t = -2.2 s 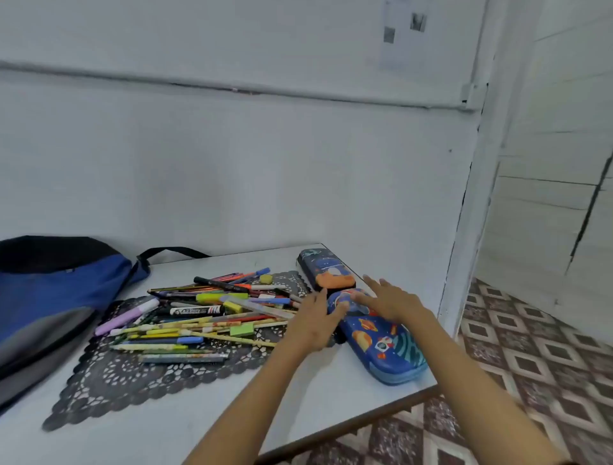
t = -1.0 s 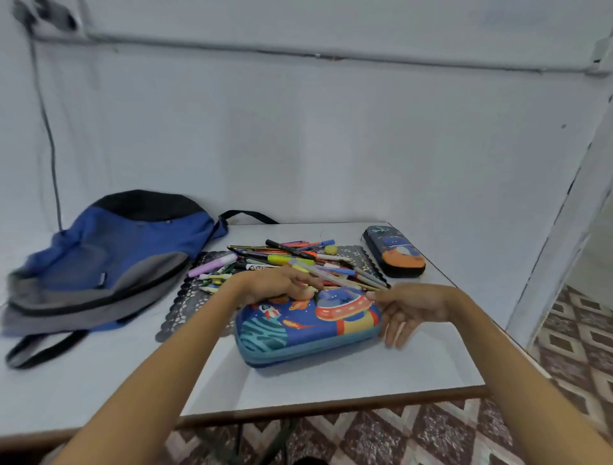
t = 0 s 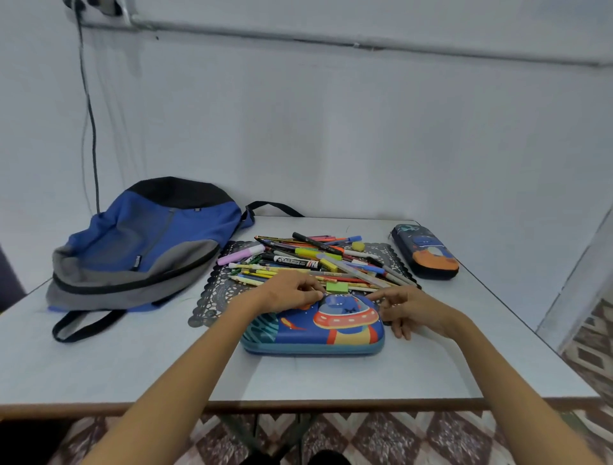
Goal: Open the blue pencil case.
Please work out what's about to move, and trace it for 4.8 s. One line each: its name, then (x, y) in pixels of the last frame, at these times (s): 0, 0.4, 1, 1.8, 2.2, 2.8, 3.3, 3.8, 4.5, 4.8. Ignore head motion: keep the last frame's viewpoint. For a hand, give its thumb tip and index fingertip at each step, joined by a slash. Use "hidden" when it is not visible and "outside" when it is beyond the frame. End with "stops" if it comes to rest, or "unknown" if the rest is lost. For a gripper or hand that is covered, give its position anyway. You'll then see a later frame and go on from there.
blue cartoon pencil case: (314, 324) (315, 324) (316, 324) (316, 324) (316, 325) (315, 325) (314, 327) (304, 333) (304, 326) (304, 326)
left hand: (320, 292)/(323, 294) (334, 304)/(329, 290) (333, 306)/(327, 288) (337, 308)/(317, 303) (337, 308)/(318, 302) (338, 308)/(315, 307) (339, 308)/(322, 301) (304, 301)/(301, 293) (299, 356)/(278, 362) (304, 362)/(275, 361)
right hand: (379, 315)/(365, 301) (375, 311)/(367, 312) (370, 302)/(349, 299) (375, 309)/(375, 308) (390, 344)/(392, 346) (382, 358)/(389, 361) (322, 364)/(325, 370) (311, 341)/(305, 302) (307, 354)/(296, 300) (306, 353)/(296, 299)

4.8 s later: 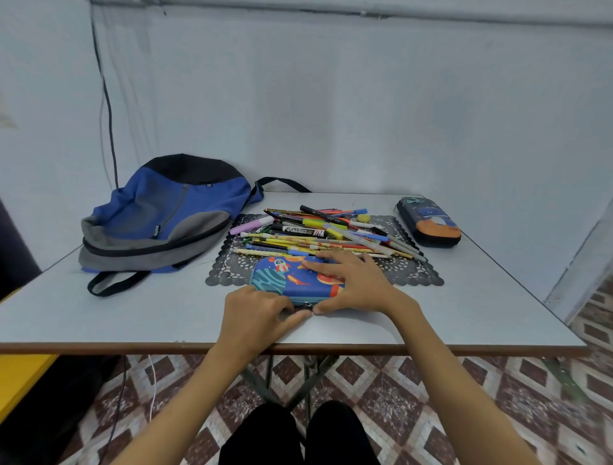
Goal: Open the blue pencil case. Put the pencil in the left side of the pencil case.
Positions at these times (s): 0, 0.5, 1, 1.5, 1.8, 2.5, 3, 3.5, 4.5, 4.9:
blue cartoon pencil case: (310, 282) (310, 281) (308, 282) (308, 283) (307, 283) (317, 277) (303, 298) (321, 318) (320, 311) (320, 313)
yellow pencil: hidden hidden hidden hidden hidden hidden (325, 232) (325, 232) (328, 215) (298, 224)
left hand: (310, 311)/(285, 312) (303, 311)/(287, 317) (253, 298)/(238, 299) (249, 266)/(239, 272) (262, 256)/(258, 259) (313, 259)/(321, 242) (276, 266)/(284, 264) (287, 283)/(284, 261) (268, 269)/(266, 272) (267, 268)/(269, 268)
right hand: (313, 306)/(304, 259) (313, 306)/(303, 260) (311, 306)/(303, 261) (314, 307)/(303, 265) (313, 306)/(302, 265) (328, 242)/(333, 230) (368, 285)/(365, 275) (355, 269)/(351, 261) (383, 222)/(379, 218) (341, 199)/(344, 197)

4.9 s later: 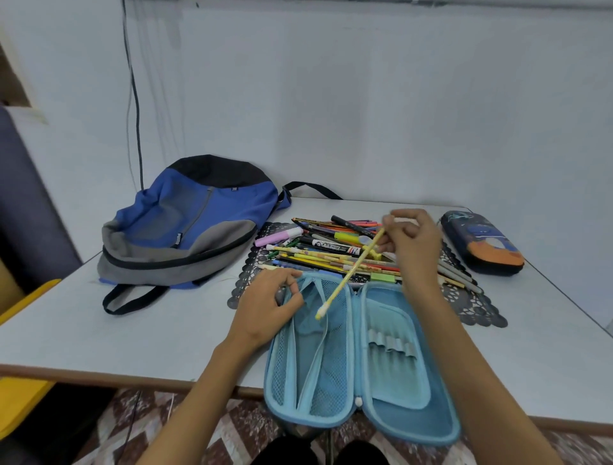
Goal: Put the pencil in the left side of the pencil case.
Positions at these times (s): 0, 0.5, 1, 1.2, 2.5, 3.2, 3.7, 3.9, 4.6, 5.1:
yellow pencil: (352, 269) (304, 333) (302, 332) (297, 338) stops
yellow pencil with white eraser: hidden hidden hidden hidden (335, 247) (316, 308) (308, 329) (304, 337) (303, 341) (302, 345)
right hand: (387, 218)/(391, 216) (311, 280)/(319, 278) (320, 291)/(313, 286) (307, 300)/(312, 286) (360, 246)/(362, 243) (329, 258)/(331, 245) (308, 290)/(315, 271) (303, 303)/(308, 283) (306, 304)/(313, 291) (308, 313)/(309, 301)

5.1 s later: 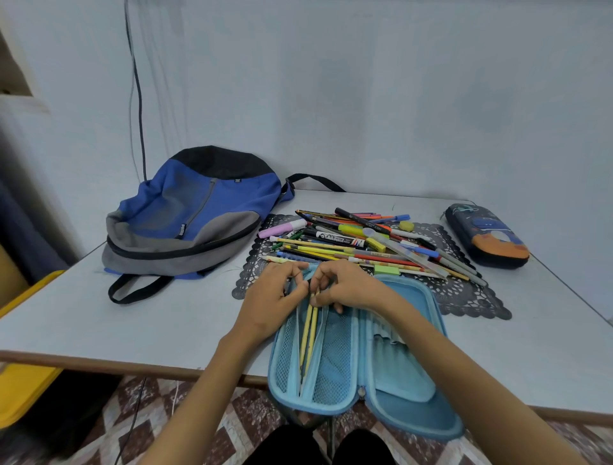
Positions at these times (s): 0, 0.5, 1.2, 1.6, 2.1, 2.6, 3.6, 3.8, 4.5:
yellow patterned pencil: hidden hidden hidden (330, 249) (321, 299) (318, 313) (319, 313) (316, 317) (320, 319)
right hand: (313, 304)/(314, 292) (330, 271)/(330, 272) (378, 255)/(371, 259) (363, 249)/(360, 250) (320, 297)/(316, 296) (313, 329)/(306, 331) (318, 271)/(319, 268) (313, 270)/(314, 266) (319, 293)/(317, 283)

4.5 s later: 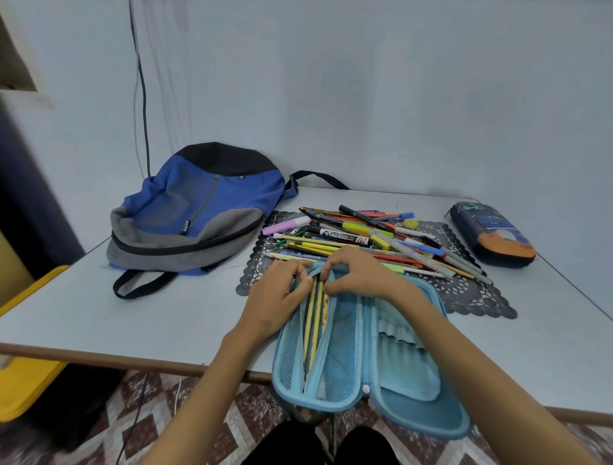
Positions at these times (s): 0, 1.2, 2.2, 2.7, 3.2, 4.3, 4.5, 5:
yellow patterned pencil: (325, 316) (333, 337) stops
yellow spotted pencil: hidden hidden hidden hidden hidden (322, 245) (319, 245) (347, 222)
left hand: (310, 277)/(304, 286) (321, 320)/(329, 307) (318, 345)/(329, 318) (326, 343)/(331, 314) (308, 312)/(321, 297) (304, 292)/(314, 285) stops
right hand: (323, 291)/(321, 281) (325, 297)/(322, 292) (328, 295)/(329, 289) (330, 293)/(333, 288) (329, 294)/(329, 291) (356, 236)/(352, 246) (353, 250)/(353, 255) (384, 170)/(381, 175)

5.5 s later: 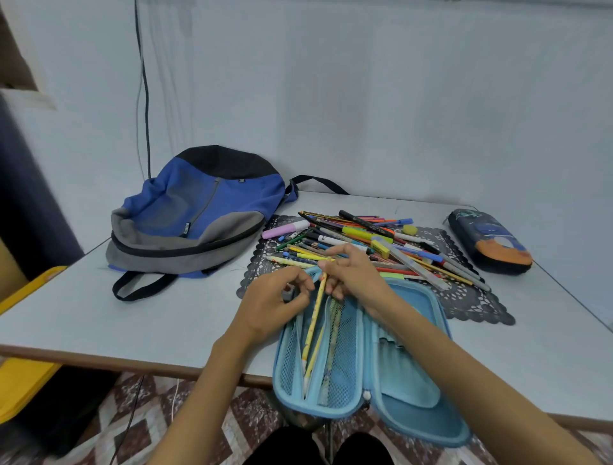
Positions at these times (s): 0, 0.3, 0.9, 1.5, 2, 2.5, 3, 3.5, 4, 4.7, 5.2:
yellow spotted pencil: (315, 314) (316, 317) (316, 317) (313, 323) (305, 325) stops
yellow and black pencil: hidden hidden hidden hidden hidden hidden hidden hidden (328, 250) (345, 255) (312, 317)
right hand: (318, 262)/(322, 260) (319, 267)/(330, 263) (321, 271)/(329, 266) (320, 289)/(321, 279) (322, 284)/(324, 273) (344, 253)/(337, 254) (353, 254)/(346, 256) (344, 248)/(344, 247) (355, 256)/(350, 260) (349, 211)/(353, 204) (316, 280)/(320, 273)

